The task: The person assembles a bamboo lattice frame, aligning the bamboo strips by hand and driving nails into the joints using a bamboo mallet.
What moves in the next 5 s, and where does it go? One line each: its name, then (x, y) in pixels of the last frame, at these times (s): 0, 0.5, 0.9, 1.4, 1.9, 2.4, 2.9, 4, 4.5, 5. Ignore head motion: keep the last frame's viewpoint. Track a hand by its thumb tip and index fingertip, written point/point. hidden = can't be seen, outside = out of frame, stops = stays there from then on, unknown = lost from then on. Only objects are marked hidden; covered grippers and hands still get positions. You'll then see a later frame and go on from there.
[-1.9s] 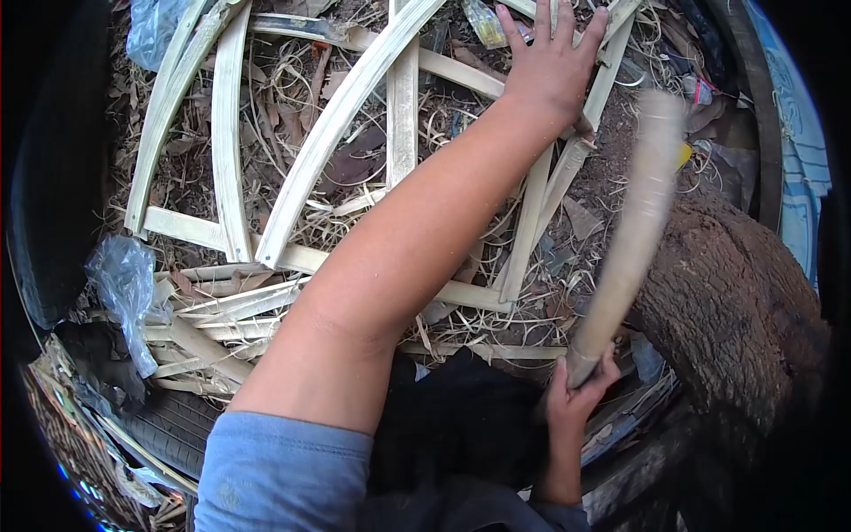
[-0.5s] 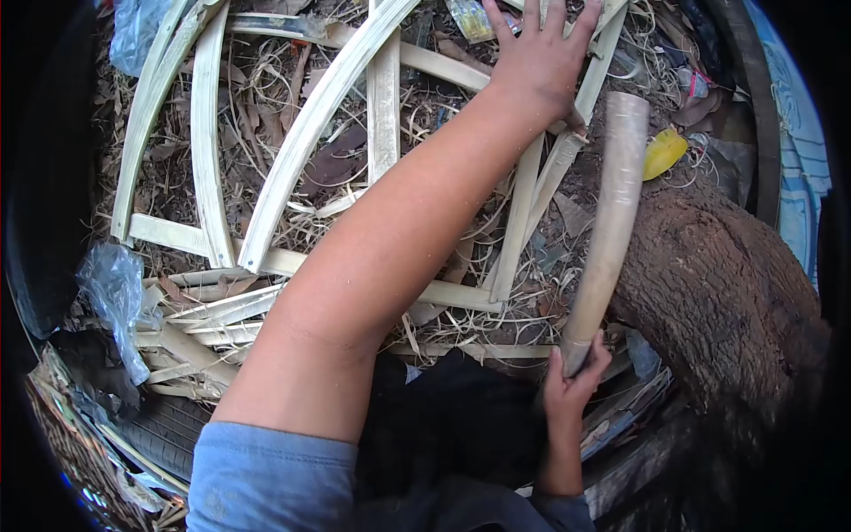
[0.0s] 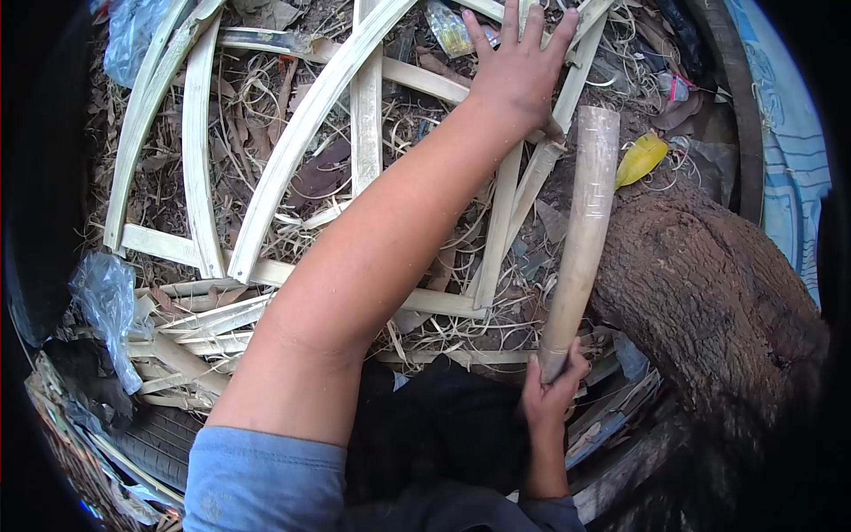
thick bamboo mallet: (582, 253) (584, 248) (700, 276) (610, 240) (582, 253) (612, 255) (579, 237) (601, 254) (581, 252) (578, 287)
right hand: (539, 365)/(578, 341) (533, 358)/(572, 330) (554, 358)/(594, 332) (528, 350)/(551, 333) (528, 337)/(544, 319) (535, 345)/(554, 326) (533, 345)/(554, 318) (544, 357)/(569, 339) (539, 358)/(566, 334) (523, 376)/(545, 355)

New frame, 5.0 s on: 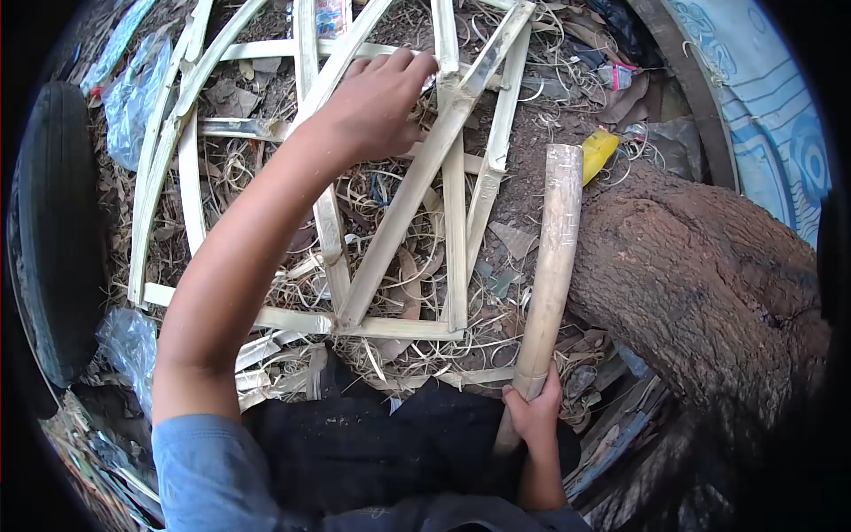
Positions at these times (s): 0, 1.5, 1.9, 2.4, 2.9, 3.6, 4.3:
thick bamboo mallet: (549, 295) (546, 268) (529, 263) (547, 264) (583, 255) (594, 261) (682, 281)
left hand: (417, 120)/(428, 71) (389, 146)/(384, 135) (387, 144)/(383, 135) (388, 146)/(384, 133) (387, 149)/(383, 136) stops
right hand: (507, 388)/(528, 365) (510, 367)/(534, 340) (504, 364)/(525, 344) (507, 372)/(525, 347) (516, 371)/(535, 353) (510, 372)/(532, 348) (533, 386)/(570, 355)

